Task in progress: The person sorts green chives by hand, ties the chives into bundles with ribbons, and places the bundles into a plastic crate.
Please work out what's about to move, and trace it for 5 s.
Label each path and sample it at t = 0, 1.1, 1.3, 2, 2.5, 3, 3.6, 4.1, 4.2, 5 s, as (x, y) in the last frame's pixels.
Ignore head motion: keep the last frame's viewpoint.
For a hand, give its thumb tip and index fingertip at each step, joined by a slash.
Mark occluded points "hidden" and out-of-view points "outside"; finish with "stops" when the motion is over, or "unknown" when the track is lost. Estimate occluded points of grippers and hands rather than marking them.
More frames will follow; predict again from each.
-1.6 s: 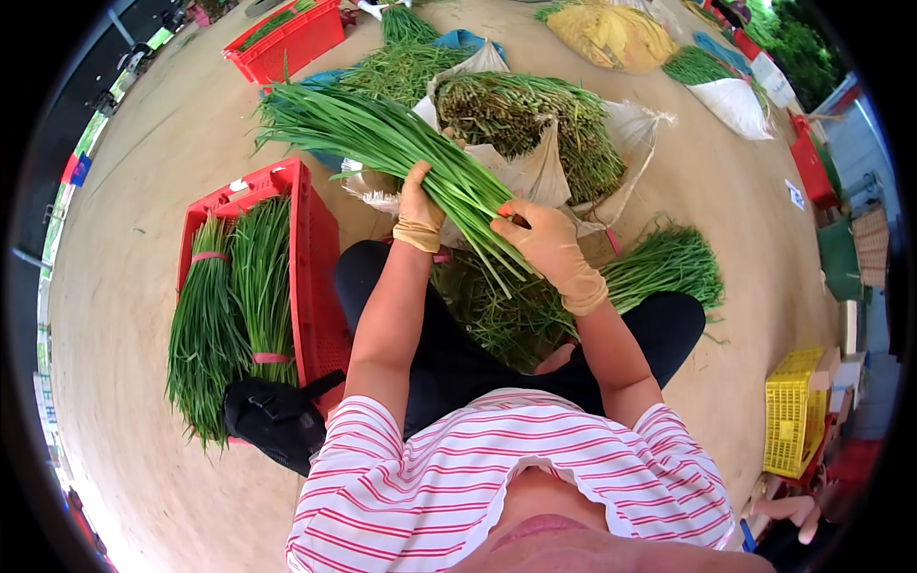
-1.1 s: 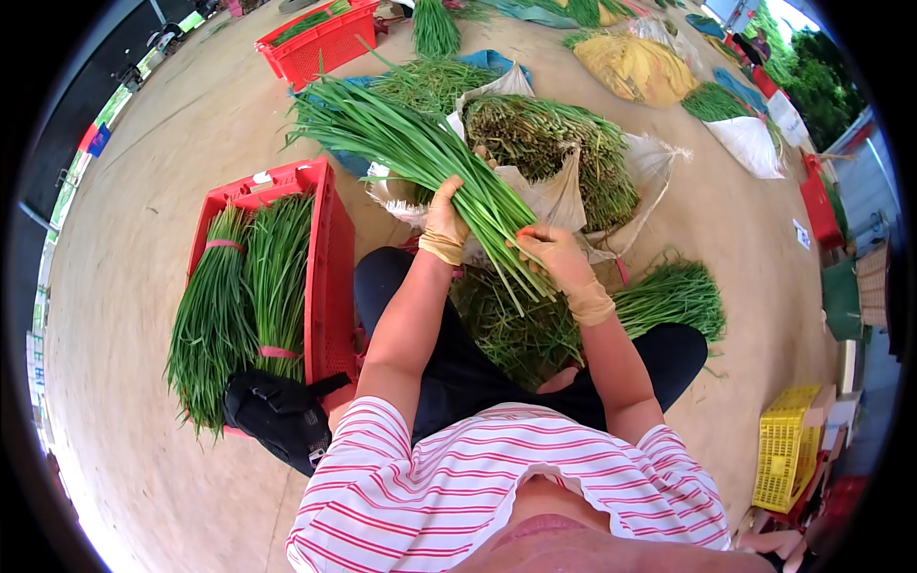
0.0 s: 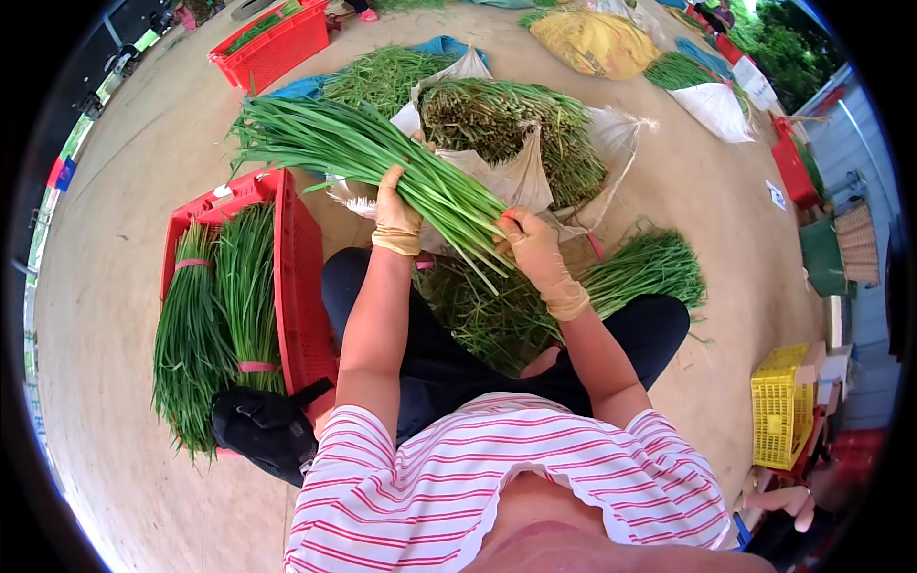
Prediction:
small bunch of green chives: (380, 158) (380, 163) (383, 162) (389, 160) (402, 171) (408, 162) (408, 173) (376, 178) stops
left hand: (404, 164)/(410, 139) (385, 167)/(403, 135) (390, 166)/(409, 136) (406, 163)/(429, 138) (399, 161)/(416, 139) (416, 170)/(432, 142) (404, 159)/(419, 148) (372, 163)/(378, 153) stops
right hand: (500, 221)/(497, 223) (470, 223)/(460, 206) (465, 216)/(461, 195) (463, 193)/(468, 188) (528, 259)/(536, 250) (467, 207)/(474, 201) (504, 200)/(495, 202) (554, 251)/(556, 247) (517, 245)/(519, 239) (516, 244)/(519, 241)

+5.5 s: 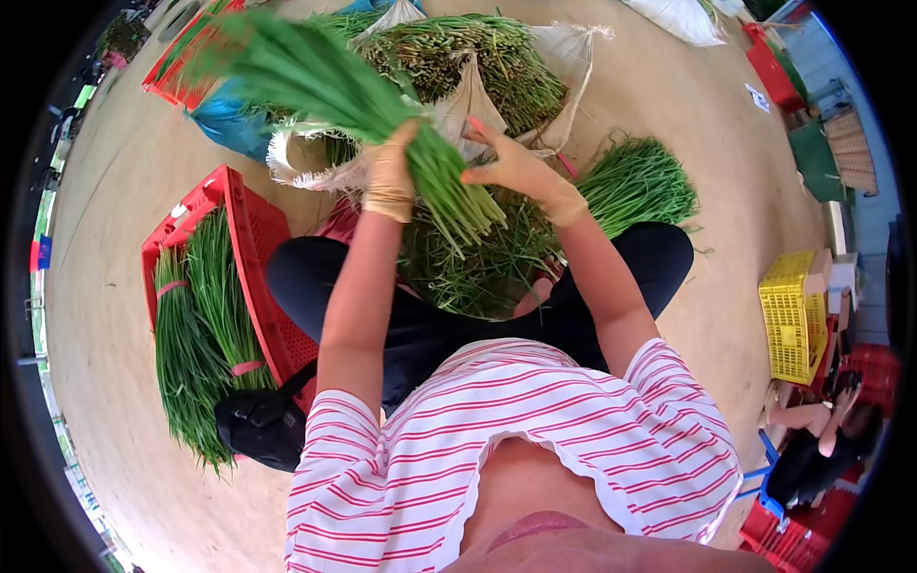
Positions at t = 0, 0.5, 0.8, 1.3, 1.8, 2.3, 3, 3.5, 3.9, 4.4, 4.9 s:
small bunch of green chives: (375, 115) (512, 144) (526, 110) (644, 93) (736, 132) (719, 131) (715, 129) (706, 135) (700, 127) (694, 121) (691, 119)
left hand: (414, 121)/(405, 106) (512, 186)/(509, 174) (528, 181)/(522, 149) (582, 156)/(550, 76) (553, 257)/(557, 230) (493, 282)/(494, 270) (626, 168)/(633, 161) (568, 103)/(564, 101) (572, 171)/(564, 162) (549, 160)/(542, 160) (517, 149)/(524, 151)
right hand: (465, 179)/(475, 121) (495, 174)/(508, 158) (508, 147)/(517, 132) (648, 67)/(637, 58) (773, 119)/(767, 97) (747, 120)/(741, 104) (740, 116)/(730, 91) (725, 113)/(721, 103) (727, 107)/(725, 101) (720, 99)/(716, 93) (720, 99)/(716, 93)

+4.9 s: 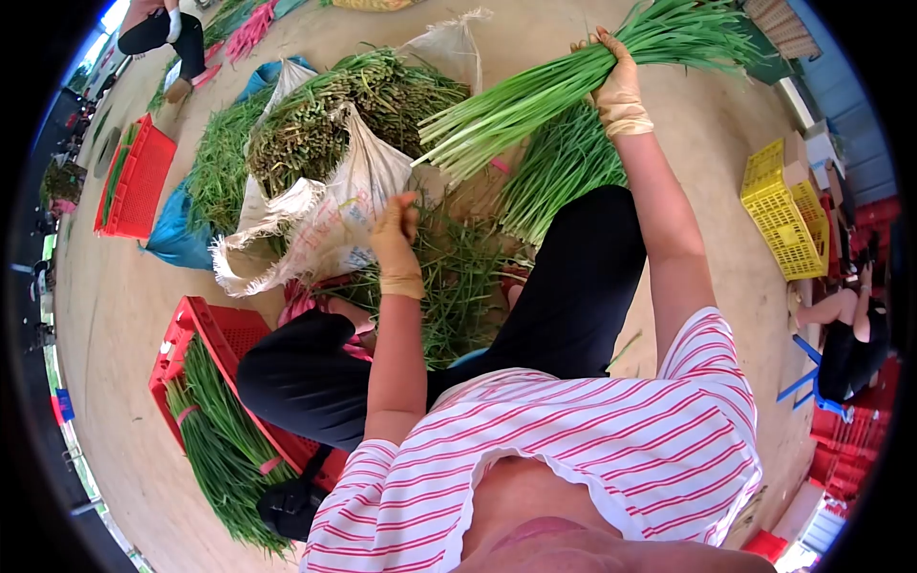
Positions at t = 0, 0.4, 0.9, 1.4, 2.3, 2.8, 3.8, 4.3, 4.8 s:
small bunch of green chives: (582, 72) (576, 69) (572, 79) (617, 88) (564, 155) hidden hidden hidden hidden
left hand: (405, 197)/(415, 193) (493, 146)/(495, 143) (516, 152)/(520, 152) (486, 179)/(491, 178) (555, 211)/(534, 178) (502, 184)/(494, 180) (511, 201)/(515, 193) (493, 248)/(495, 246) (503, 193)/(496, 194)
right hand: (604, 35)/(598, 30) (598, 35)/(593, 30) (596, 42)/(590, 37) (644, 43)/(640, 39) (571, 130)/(587, 120) (523, 172)/(521, 164) (528, 181)/(533, 181) stops

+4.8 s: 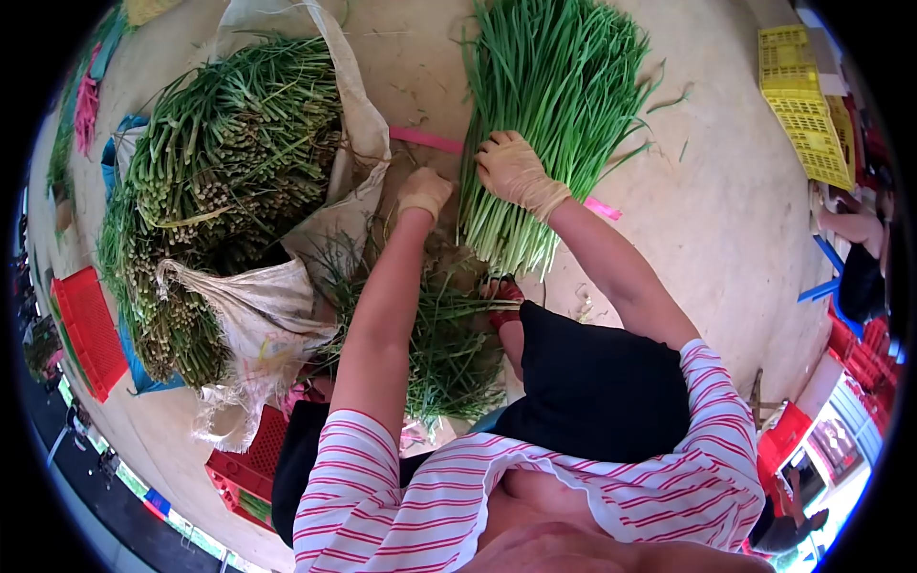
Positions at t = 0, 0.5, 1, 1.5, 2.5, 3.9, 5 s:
large bundle of green chives: (542, 117) (542, 117) (542, 117) (542, 117) (542, 117) (548, 131) (575, 135)
pink ribbon: (430, 140) (430, 140) (444, 139) (498, 153) (480, 154) (564, 174) (609, 172)
left hand: (446, 183)/(437, 182) (446, 161)/(440, 162) (440, 135)/(439, 139) (482, 148)/(493, 147) (477, 141)/(489, 149) (549, 168)/(546, 188) (583, 162)/(583, 177)
right hand: (483, 170)/(487, 160) (486, 170)/(488, 160) (481, 170)/(489, 163) (614, 191)/(626, 189) (592, 213)/(590, 216) (555, 202)/(552, 206) (598, 185)/(593, 185)

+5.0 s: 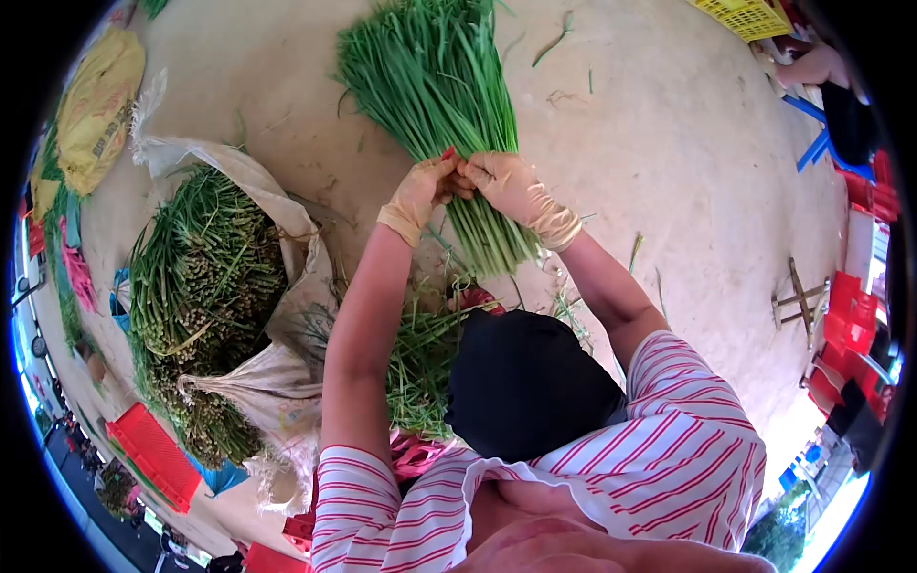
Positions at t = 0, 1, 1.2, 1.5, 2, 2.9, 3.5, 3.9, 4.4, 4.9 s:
large bundle of green chives: (451, 132) (438, 143) (421, 147) (397, 164) (394, 87) (387, 102) (380, 101) (364, 114) (377, 96) (396, 96)
pink ribbon: (456, 160) (492, 207) (483, 211) (486, 225) (457, 228) (410, 233) stops
left hand: (453, 158)/(463, 170) (471, 220)/(475, 229) (460, 225)/(463, 236) (464, 239)/(470, 235) (400, 237)/(402, 232) (393, 237)/(389, 234) (403, 246)/(400, 249) (398, 246)/(398, 259) (396, 235)/(398, 245) (394, 245)/(397, 246)
right hand: (468, 173)/(468, 174) (470, 164)/(498, 121) (386, 118)/(432, 81) (347, 123)/(353, 104) (387, 90)/(356, 48) unknown

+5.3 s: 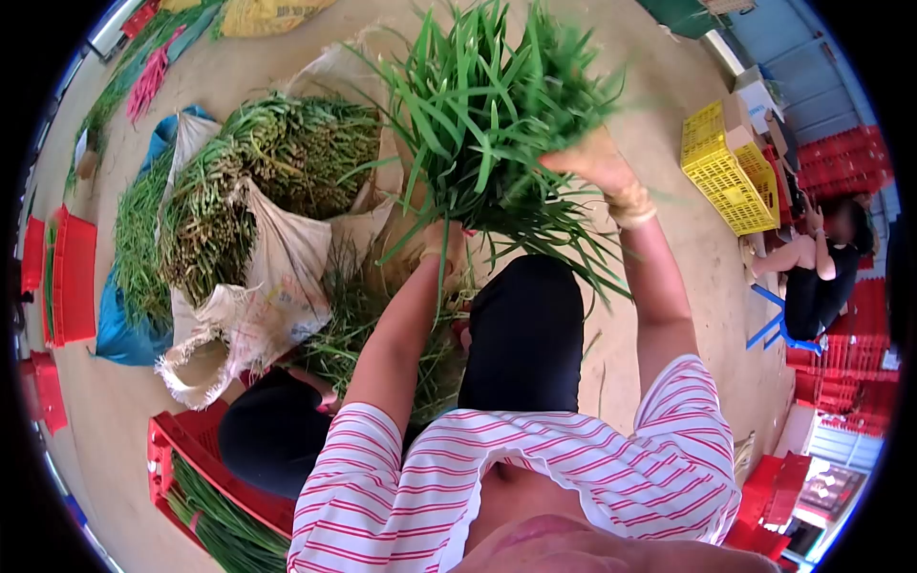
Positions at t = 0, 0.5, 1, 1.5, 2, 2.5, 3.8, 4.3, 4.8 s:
large bundle of green chives: (494, 143) (479, 152) (486, 186) (467, 204) (459, 206) (454, 209) (439, 213) (445, 211) (456, 203)
pink ribbon: (468, 231) (461, 227) (436, 231) (431, 256) (422, 245) (412, 235) (410, 228) (410, 227) (412, 235)
left hand: (457, 228)/(454, 234) (450, 223)/(452, 218) (424, 217)/(423, 221) (421, 242)/(416, 247) (421, 218)/(424, 217) (392, 275)/(399, 279) (365, 286)/(367, 288) (373, 258)/(365, 253) (405, 218)/(406, 221)
right hand: (542, 158)/(540, 125) (491, 87)/(494, 74) (594, 127)/(596, 127) (423, 246)/(433, 238) (414, 239)/(421, 242) (401, 221)/(404, 219) (408, 228)/(410, 228) (411, 234)/(414, 235) (415, 230)/(421, 237)

